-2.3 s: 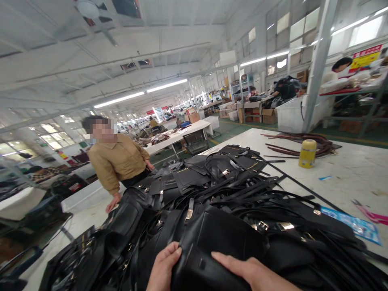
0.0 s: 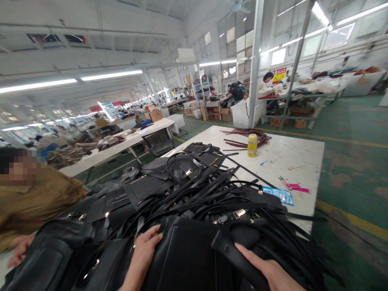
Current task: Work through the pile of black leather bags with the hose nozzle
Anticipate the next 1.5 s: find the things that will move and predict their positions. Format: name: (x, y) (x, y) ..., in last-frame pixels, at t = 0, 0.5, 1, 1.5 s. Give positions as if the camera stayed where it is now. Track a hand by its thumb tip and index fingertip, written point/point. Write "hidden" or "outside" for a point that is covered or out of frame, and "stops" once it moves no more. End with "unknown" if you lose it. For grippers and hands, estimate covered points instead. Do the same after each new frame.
black hose nozzle: hidden (233, 238) (217, 231) outside
black leather bag: (185, 259) (188, 263) outside outside
left hand: (165, 235)/(167, 227) (166, 237)/(168, 231) (155, 289)/(151, 260) outside

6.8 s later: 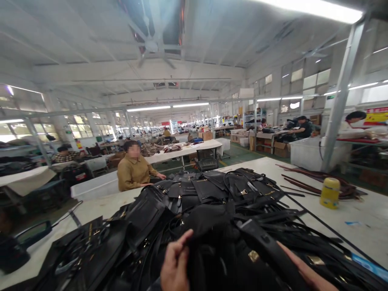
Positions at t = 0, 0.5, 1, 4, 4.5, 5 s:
black hose nozzle: hidden hidden (237, 263) (227, 255) (235, 236) (220, 232)
black leather bag: (212, 247) (197, 251) (180, 256) hidden hidden (185, 288)

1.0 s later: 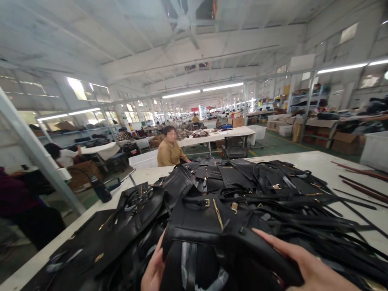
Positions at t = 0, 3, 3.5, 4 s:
black hose nozzle: (258, 245) (247, 235) (259, 222) (242, 214)
black leather bag: (203, 222) hidden hidden (205, 246)
right hand: outside/(250, 231) (274, 269)/(246, 220) (273, 251)/(258, 209) (253, 237)/(242, 201)

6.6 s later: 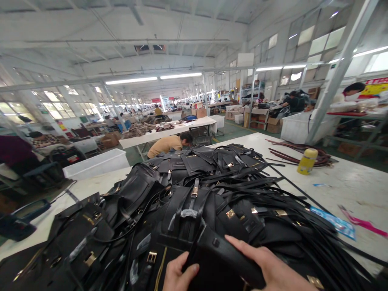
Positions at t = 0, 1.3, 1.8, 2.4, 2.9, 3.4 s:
black hose nozzle: (226, 254) (231, 187) (225, 212) (232, 219) (199, 260) (201, 245)
black leather bag: hidden (171, 198) (176, 215) (179, 214) stops
right hand: (250, 288)/(223, 233) (243, 211)/(233, 180) (240, 235)/(226, 202) (250, 243)/(233, 207) (223, 289)/(199, 240) (226, 278)/(201, 230)

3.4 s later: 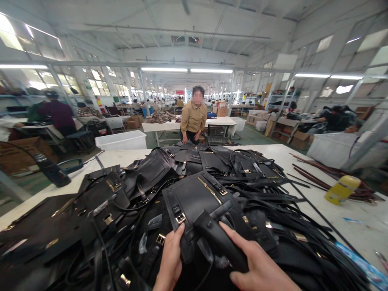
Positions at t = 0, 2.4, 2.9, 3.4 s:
black hose nozzle: (219, 239) (263, 202) (275, 196) (323, 217)
black leather bag: (197, 202) hidden hidden (170, 163)
right hand: (244, 281)/(221, 225) (292, 251)/(264, 189) (310, 256)/(274, 184) (365, 288)/(320, 206)

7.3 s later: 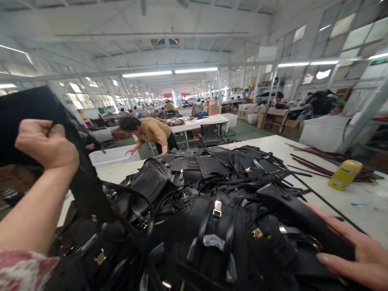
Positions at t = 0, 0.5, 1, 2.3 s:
black hose nozzle: (297, 213) (297, 237) (316, 283) (261, 259)
black leather bag: (209, 247) (209, 247) (225, 261) (240, 288)
left hand: (62, 127)/(57, 124) (186, 247)/(175, 223) (185, 228)/(179, 230) (211, 269)/(203, 248)
right hand: (318, 249)/(306, 206) (322, 281)/(305, 227) outside/(319, 273) outside/(256, 241)

